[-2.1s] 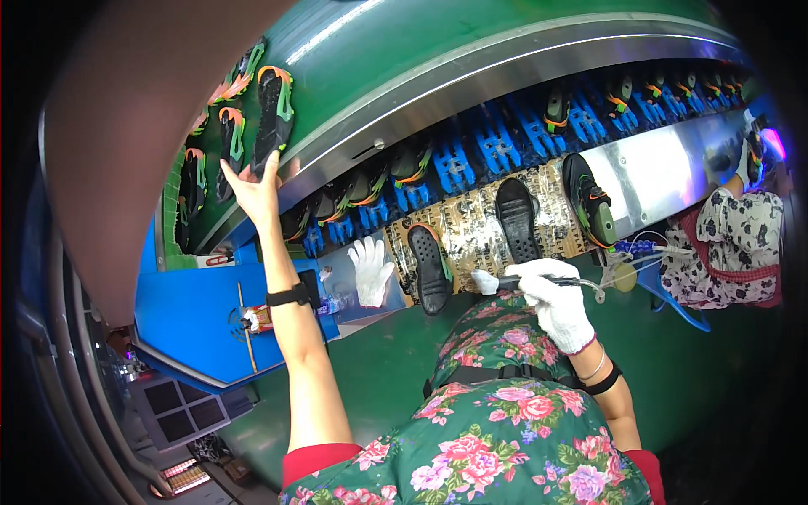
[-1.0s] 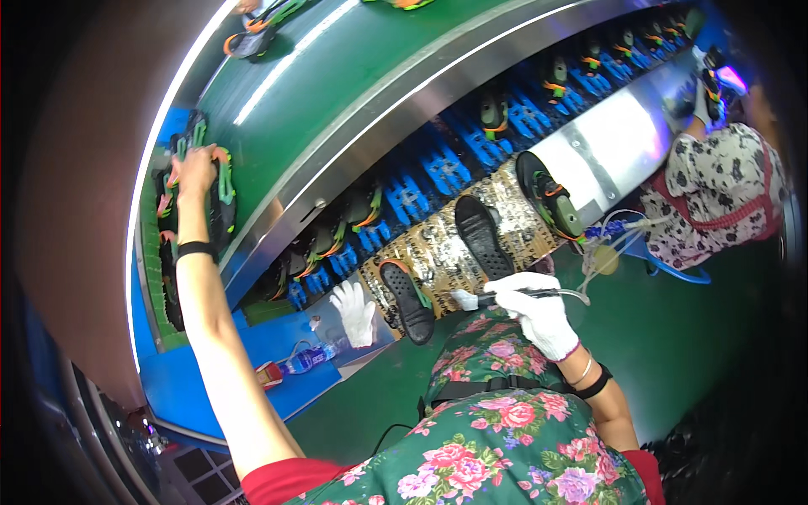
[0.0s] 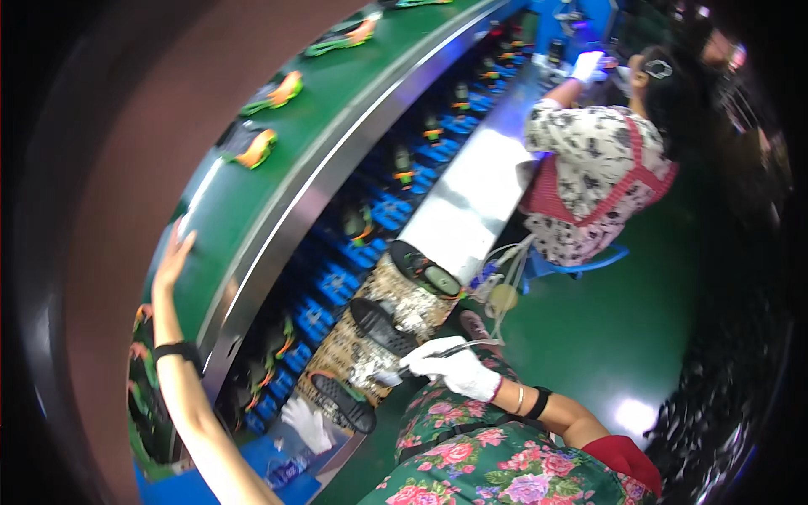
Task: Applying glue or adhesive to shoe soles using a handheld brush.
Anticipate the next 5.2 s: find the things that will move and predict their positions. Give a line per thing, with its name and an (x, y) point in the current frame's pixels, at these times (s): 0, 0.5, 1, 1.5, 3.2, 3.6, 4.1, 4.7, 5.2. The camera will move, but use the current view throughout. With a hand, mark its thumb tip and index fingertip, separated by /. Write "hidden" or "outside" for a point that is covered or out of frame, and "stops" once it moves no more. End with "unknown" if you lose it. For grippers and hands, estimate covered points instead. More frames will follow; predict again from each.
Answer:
glue brush with feed tube: (410, 369) (446, 347) (466, 331) (461, 328) (390, 355) (344, 382) (300, 349) (311, 375) (321, 385)
black sole with orange-green trim: (384, 328) (384, 328) (384, 328) (384, 328) (359, 355) (341, 389) (333, 396) (327, 363) (337, 379)
black sole with orange-green trim: (247, 145) (264, 123) (275, 125) (371, 63) hidden hidden hidden hidden hidden
left hand: (190, 235)/(181, 219) (288, 126)/(273, 117) (291, 86)/(265, 90) (388, 76)/(365, 64) (362, 360)/(364, 348) (303, 401)/(347, 363) (304, 412)/(323, 365) (313, 409)/(340, 366) (319, 405)/(339, 365)
right hand: (416, 367)/(408, 362) (454, 345)/(447, 339) (479, 328)/(475, 323) (470, 325)/(463, 318) (410, 345)/(395, 340) (365, 377)/(351, 367) (356, 395)/(335, 385) (358, 406)/(332, 386) (356, 406)/(332, 395)

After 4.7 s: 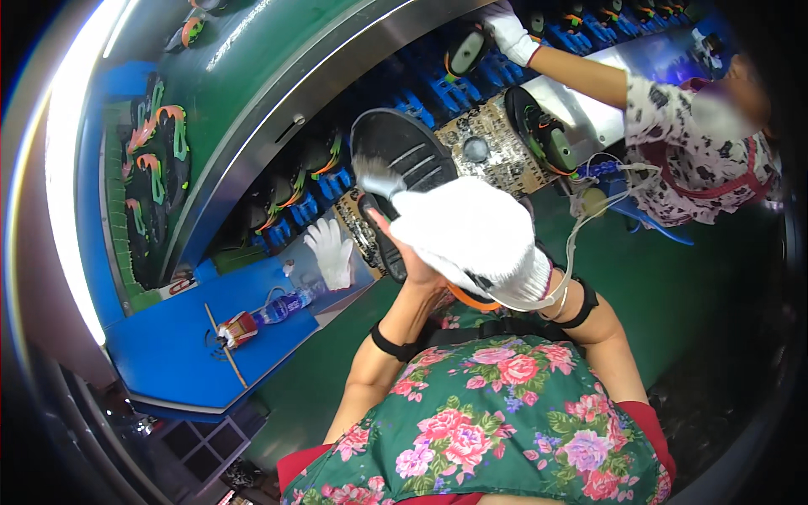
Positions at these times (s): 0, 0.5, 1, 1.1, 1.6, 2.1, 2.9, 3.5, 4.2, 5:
glue brush with feed tube: (398, 192) (412, 211) (422, 212) (422, 239) (446, 219) (438, 248) (450, 248) (469, 244) (477, 252) (472, 256)
black sole with orange-green trim: (414, 183) (407, 204) (419, 196) (416, 198) (398, 197) (391, 186) (371, 182) (370, 175) (367, 168) (386, 158)
left hand: (365, 229)/(421, 192) (370, 226)/(410, 189) (369, 220)/(442, 183) (376, 217)/(435, 187) (343, 219)/(445, 200) (369, 217)/(436, 193) (317, 219)/(412, 180) (306, 216)/(417, 170) (317, 207)/(421, 168) (318, 209)/(439, 160)
right hand: (436, 250)/(421, 216) (440, 251)/(425, 230) (454, 262)/(433, 243) (457, 271)/(443, 254) (474, 259)/(467, 242) (462, 278)/(455, 266) (475, 271)/(468, 256) (489, 262)/(488, 249) (499, 275)/(497, 262) (502, 282)/(499, 275)

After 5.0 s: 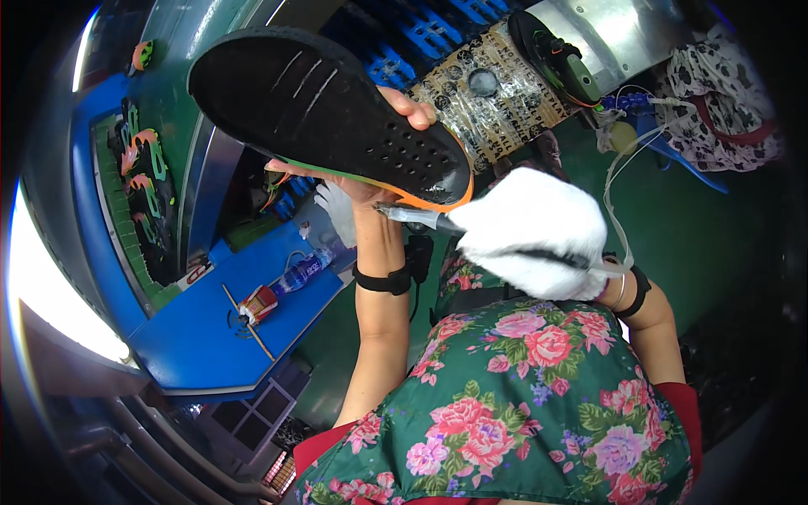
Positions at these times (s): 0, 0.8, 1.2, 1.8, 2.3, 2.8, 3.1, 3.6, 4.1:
glue brush with feed tube: (444, 222) (456, 264) (456, 226) (475, 150) (465, 147) (411, 96) (412, 96) (412, 124) (410, 159)
black sole with orange-green trim: (331, 117) (421, 117) (462, 130) (443, 140) (438, 136) (443, 109) (432, 113) (387, 97) (344, 90)
left hand: (268, 191)/(387, 107) (290, 132)/(447, 84) (384, 93)/(477, 117) (437, 136)/(464, 114) (379, 178)/(439, 123) (406, 140)/(470, 109) (397, 139)/(462, 107) (355, 122)/(414, 62) (313, 123)/(383, 44)
right hand: (489, 252)/(479, 247) (498, 289)/(476, 282) (493, 257)/(465, 254) (499, 177)/(486, 159) (497, 182)/(494, 166) (470, 173)/(424, 145) (467, 161)/(423, 133) (463, 158)/(446, 137) (451, 205)/(421, 185)

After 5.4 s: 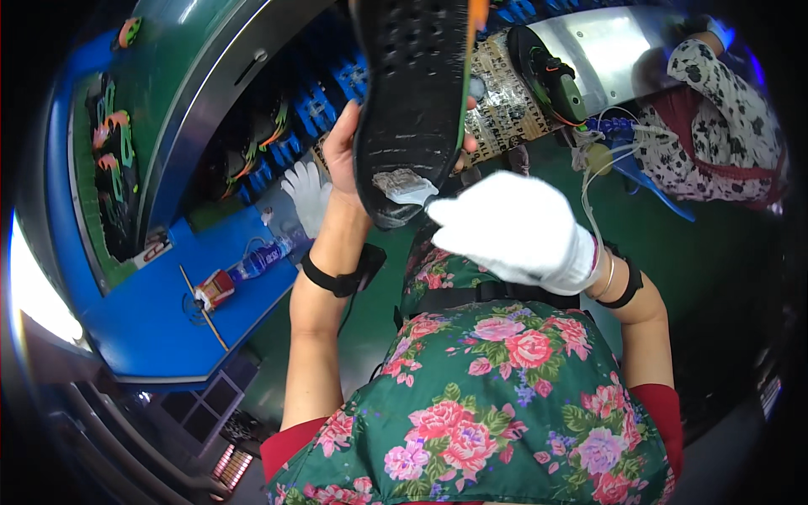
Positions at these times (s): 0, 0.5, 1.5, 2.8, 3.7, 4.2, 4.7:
glue brush with feed tube: (429, 201) (432, 242) (459, 69) (474, 175) (457, 182) (460, 176) (473, 173)
black sole with orange-green trim: (410, 95) (472, 112) (427, 123) (183, 182) (113, 139) (122, 127) (123, 126)
left hand: (320, 101)/(434, 68) (384, 110)/(431, 110) (377, 121)/(445, 109) (154, 257)/(196, 153) (144, 140)/(106, 162) (123, 73)/(118, 69) (127, 84)/(132, 58)
right hand: (469, 244)/(442, 233) (471, 265)/(444, 257) (491, 125)/(462, 100) (496, 173)/(483, 157) (470, 177)/(460, 164) (472, 174)/(465, 161) (481, 170)/(475, 158)

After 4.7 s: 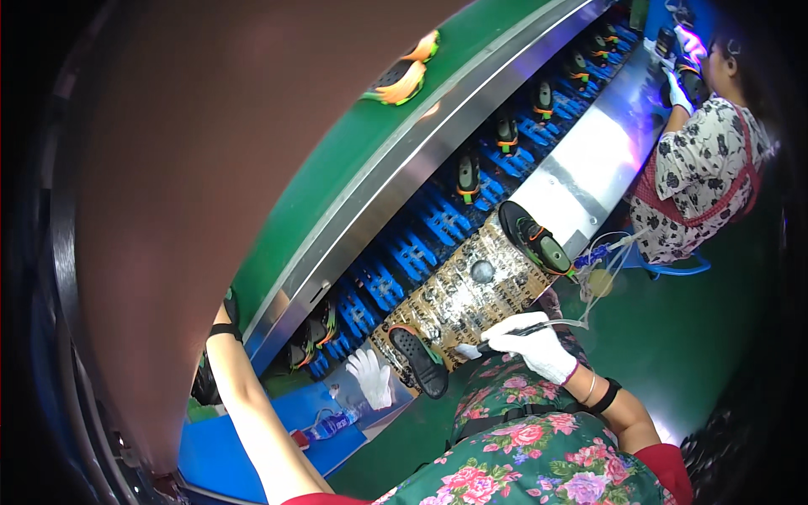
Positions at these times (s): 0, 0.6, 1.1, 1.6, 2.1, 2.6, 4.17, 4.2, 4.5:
glue brush with feed tube: (490, 346) (519, 327) (520, 314) (495, 329) (499, 337) (490, 334) (447, 294) (449, 296) (475, 292)
black sole with orange-green trim: (396, 83) (396, 83) (396, 83) (362, 79) (386, 65) (302, 240) (476, 326) stops
black sole with orange-green trim: (422, 48) (422, 48) (444, 34) (417, 33) (417, 33) (417, 33) hidden hidden hidden
left hand: (214, 260)/(216, 238) (409, 20)/outside (454, 35)/outside (376, 77)/(346, 70) (395, 85)/(394, 81) (289, 277)/(278, 259) (424, 343)/(470, 299) (428, 343)/(476, 298) (430, 346)/(471, 300)
right hand: (495, 343)/(490, 335) (528, 328)/(522, 321) (528, 315)/(521, 307) (504, 330)/(498, 321) (507, 336)/(501, 327) (502, 331)/(493, 323) (479, 344)/(467, 333) (480, 345)/(468, 334) (502, 340)/(489, 325)

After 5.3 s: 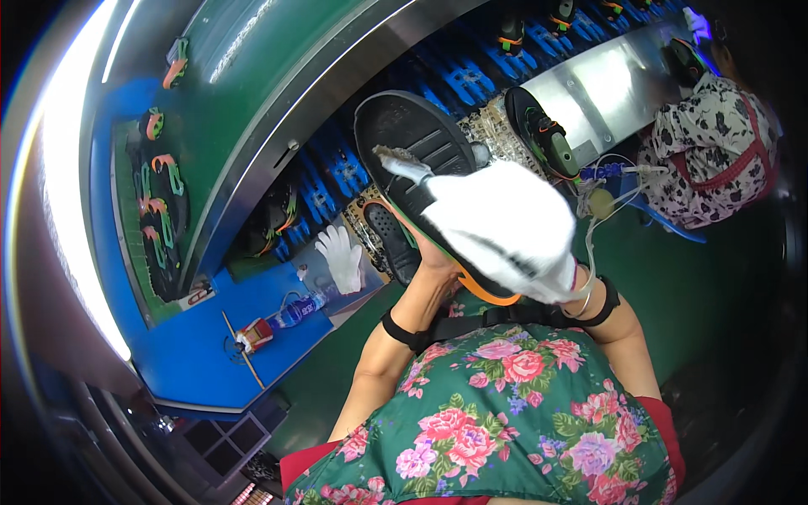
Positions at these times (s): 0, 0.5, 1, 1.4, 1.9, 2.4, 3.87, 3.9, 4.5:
glue brush with feed tube: (427, 181) (405, 235) (453, 232) (459, 254) (464, 251) (465, 268) (479, 267) stops
black sole with orange-green trim: hidden hidden (417, 201) (408, 187) (394, 185) (393, 188) (376, 176) (377, 174) (398, 166)
right hand: (467, 231)/(444, 208) (438, 268)/(420, 254) (480, 273)/(464, 260) (473, 293)/(460, 280) (488, 277)/(479, 261) (487, 297)/(477, 287) (504, 298)/(498, 288) (503, 298)/(495, 287) (500, 299)/(491, 293)

